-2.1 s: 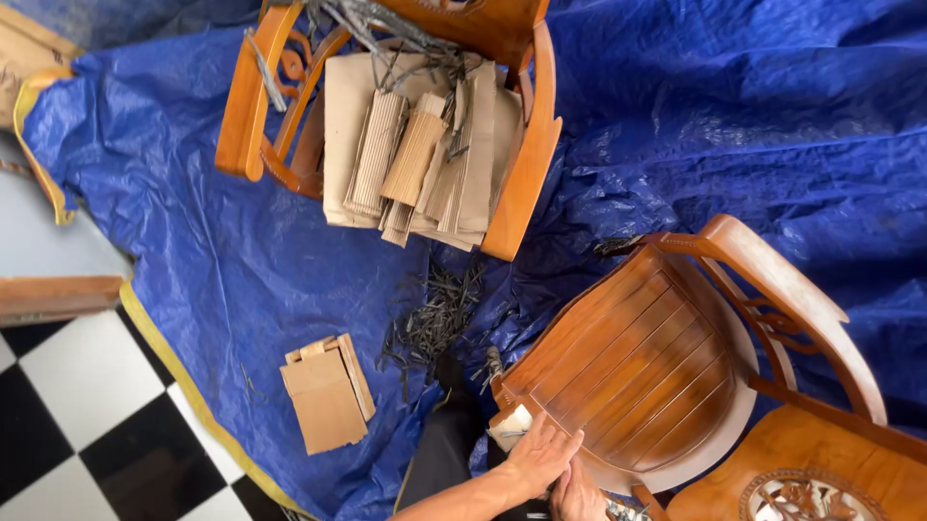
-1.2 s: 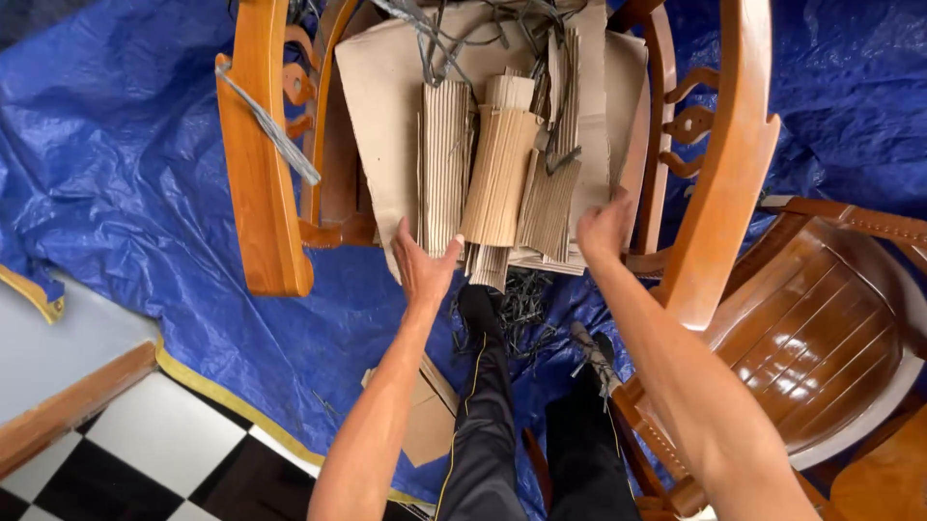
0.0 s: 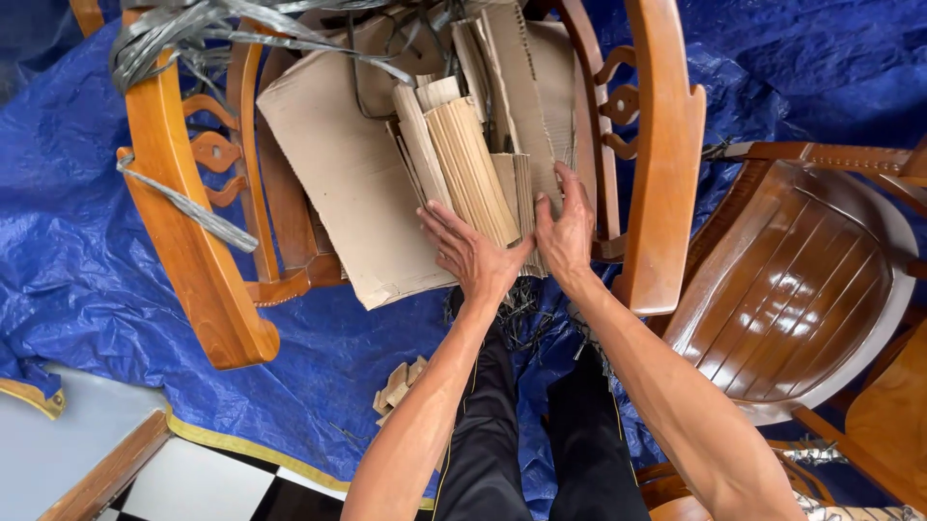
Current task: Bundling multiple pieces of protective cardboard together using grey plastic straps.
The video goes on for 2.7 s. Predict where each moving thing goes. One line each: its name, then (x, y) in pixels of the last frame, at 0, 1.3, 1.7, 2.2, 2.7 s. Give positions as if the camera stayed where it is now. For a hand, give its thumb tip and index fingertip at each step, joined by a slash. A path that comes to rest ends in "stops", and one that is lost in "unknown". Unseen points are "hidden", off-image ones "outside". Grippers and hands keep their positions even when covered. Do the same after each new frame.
large folded corrugated cardboard sheet: (362, 166) (561, 204) (597, 227) (646, 260) (652, 276)
pile of small corrugated cardboard pieces: (469, 171) (400, 149) (398, 155) (374, 170) (374, 170)
left hand: (536, 232)/(427, 204) (455, 211)/(365, 167) (457, 213)/(366, 173) (383, 186)/(303, 148) (196, 69)/(130, 11)
right hand: (544, 192)/(561, 158) (623, 289)/(642, 305) (662, 335)/(672, 346) (722, 375)/(732, 364) (752, 412)/(762, 393)

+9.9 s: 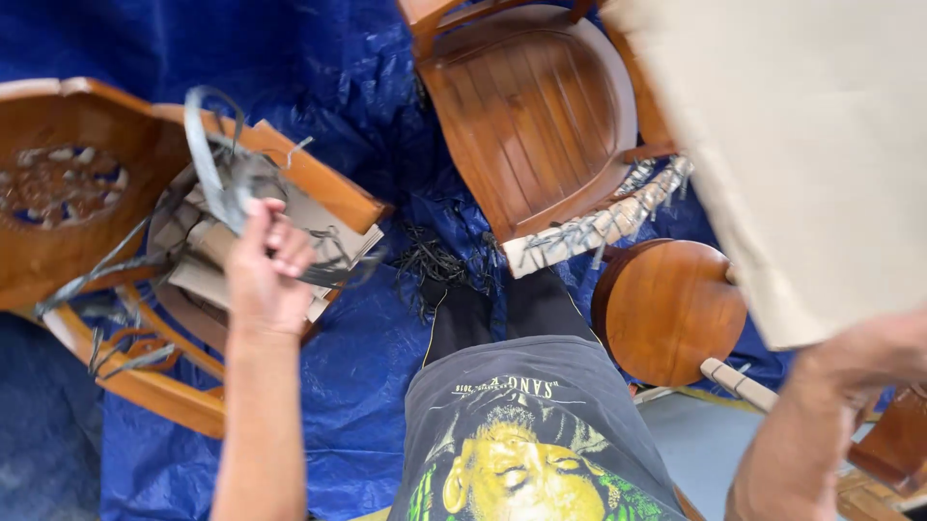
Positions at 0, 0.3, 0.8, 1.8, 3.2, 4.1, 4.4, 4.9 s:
large folded corrugated cardboard sheet: (797, 145) (609, 72) (558, 38) (280, 314) (816, 44) (711, 97) (664, 73) (691, 38)
bunch of grey plastic straps: (253, 195) (435, 206) (482, 214) (411, 301) (608, 153) (528, 143) (466, 126) (526, 155)
left hand: (258, 204)/(281, 211) (439, 189)/(449, 190) (493, 191)/(480, 190) (362, 304)/(379, 280) (645, 133)/(607, 125) (565, 124)/(545, 141) (508, 112)/(481, 129) (555, 169)/(544, 177)
right hand: outside/(922, 201) (711, 150)/(708, 145) (672, 112)/(668, 120) (506, 419)/(468, 371) outside (921, 21)/(920, 21) (874, 26)/(885, 8) (762, 65)/(776, 21)

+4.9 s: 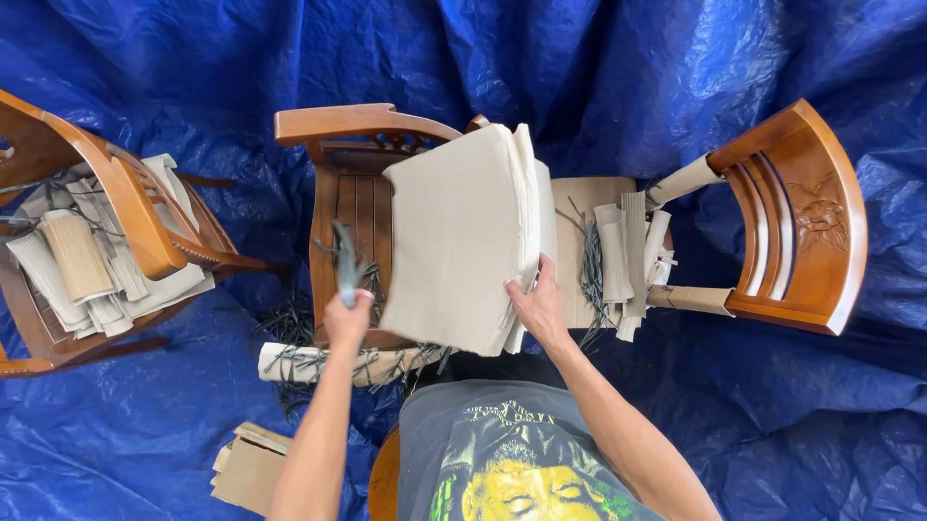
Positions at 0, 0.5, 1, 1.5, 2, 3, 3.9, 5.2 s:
large folded corrugated cardboard sheet: (463, 239) (505, 222) (513, 210) (508, 233) (490, 238) (510, 237) (507, 244) (482, 254)
bunch of grey plastic straps: (349, 271) (430, 272) (460, 265) (448, 280) (390, 327) (396, 323) (392, 322) (388, 339)
left hand: (368, 293)/(361, 295) (474, 279)/(472, 284) (497, 284)/(493, 285) (485, 310)/(477, 312) (369, 359)/(365, 368) (374, 354)/(375, 370) (380, 342)/(382, 351) (322, 288)/(334, 303)
right hand: (507, 283)/(537, 255) (514, 266)/(551, 249) (515, 257)/(532, 240) (516, 233)/(529, 219) (512, 239)/(525, 223) (532, 260)/(539, 243) (524, 268)/(539, 254) (432, 352)/(445, 366)

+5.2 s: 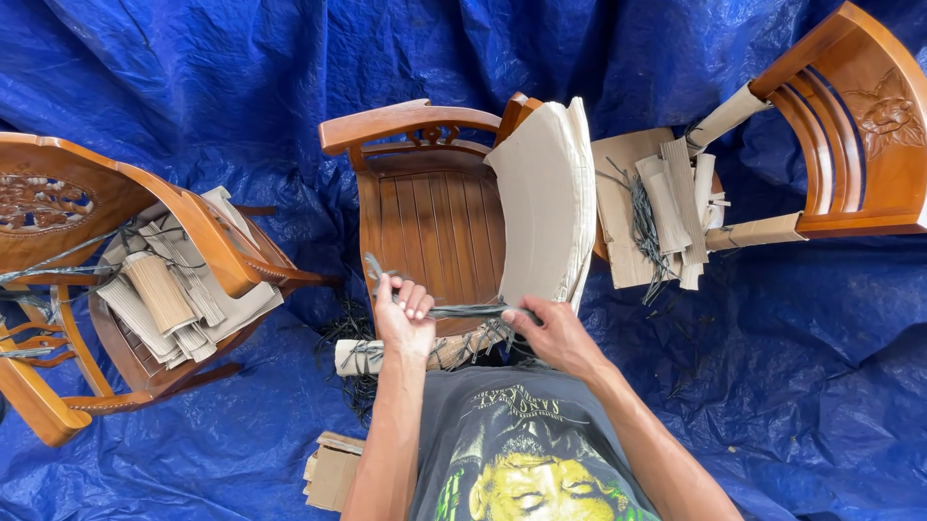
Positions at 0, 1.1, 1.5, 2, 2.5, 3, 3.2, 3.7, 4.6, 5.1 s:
bunch of grey plastic straps: (456, 311) (494, 290) (523, 261) (532, 249) (553, 283) (561, 286) (576, 280) (541, 293) (456, 293) (455, 296)
left hand: (382, 274)/(397, 286) (296, 309)/(307, 318) (299, 316)/(311, 313) (300, 320)/(316, 308) (300, 347)/(313, 333) (299, 353)/(306, 343) (296, 359)/(306, 347) (430, 305)/(460, 317) (488, 307)/(497, 314) (484, 306)/(496, 308)
right hand: (505, 315)/(518, 328) (652, 246)/(644, 273) (700, 245)/(680, 271) (703, 245)/(683, 267) (778, 239)/(753, 267) (803, 239)/(773, 263) (809, 236)/(780, 260) (589, 267)/(569, 285) (489, 327)/(491, 337) (495, 320)/(495, 327)

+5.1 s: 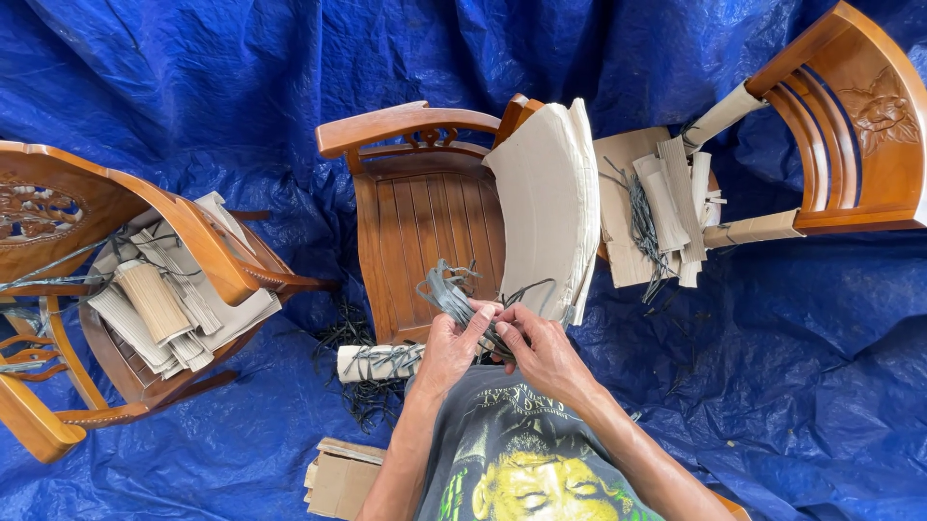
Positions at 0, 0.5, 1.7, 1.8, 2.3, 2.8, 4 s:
bunch of grey plastic straps: (456, 300) (456, 300) (455, 298) (452, 295) (425, 290) (417, 283) (418, 252)
single grey plastic strap: hidden hidden (500, 302) (502, 301) (582, 265) (663, 250) (700, 250)
left hand: (486, 309)/(497, 311) (491, 313)/(496, 309) (484, 311)/(491, 307) (480, 309)/(489, 305) (447, 295)/(458, 293) (433, 281)/(445, 283) (426, 259)/(402, 260)
right hand: (498, 323)/(497, 330) (506, 315)/(508, 322) (501, 320)/(509, 323) (506, 317)/(512, 320) (588, 276)/(584, 281) (673, 260)/(666, 266) (710, 272)/(703, 279)

